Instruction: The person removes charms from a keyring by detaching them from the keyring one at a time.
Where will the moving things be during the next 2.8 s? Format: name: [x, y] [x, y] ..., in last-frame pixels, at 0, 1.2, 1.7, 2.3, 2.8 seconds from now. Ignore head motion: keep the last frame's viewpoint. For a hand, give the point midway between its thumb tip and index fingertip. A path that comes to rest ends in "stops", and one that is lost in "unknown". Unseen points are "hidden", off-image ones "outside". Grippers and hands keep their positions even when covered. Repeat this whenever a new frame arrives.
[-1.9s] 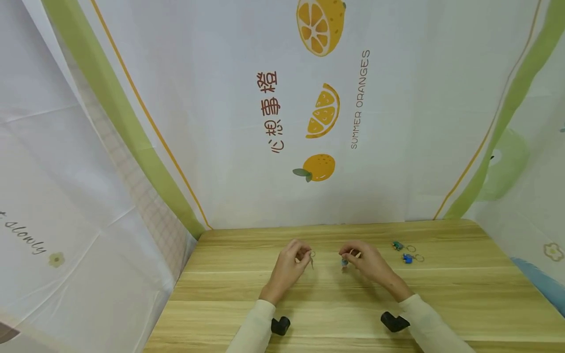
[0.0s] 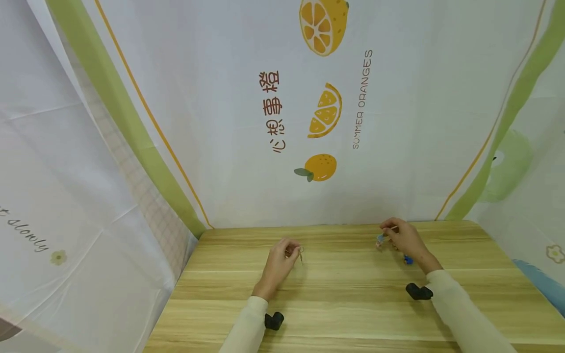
silver key on a keyring: [301, 255] [296, 253] [292, 258] stops
light blue and pink figure charm: [380, 240] [390, 236] [393, 238] stops
left hand: [297, 248] [288, 248] [283, 252] [278, 255] [275, 254]
right hand: [379, 229] [393, 225] [398, 228] [403, 231] [403, 233]

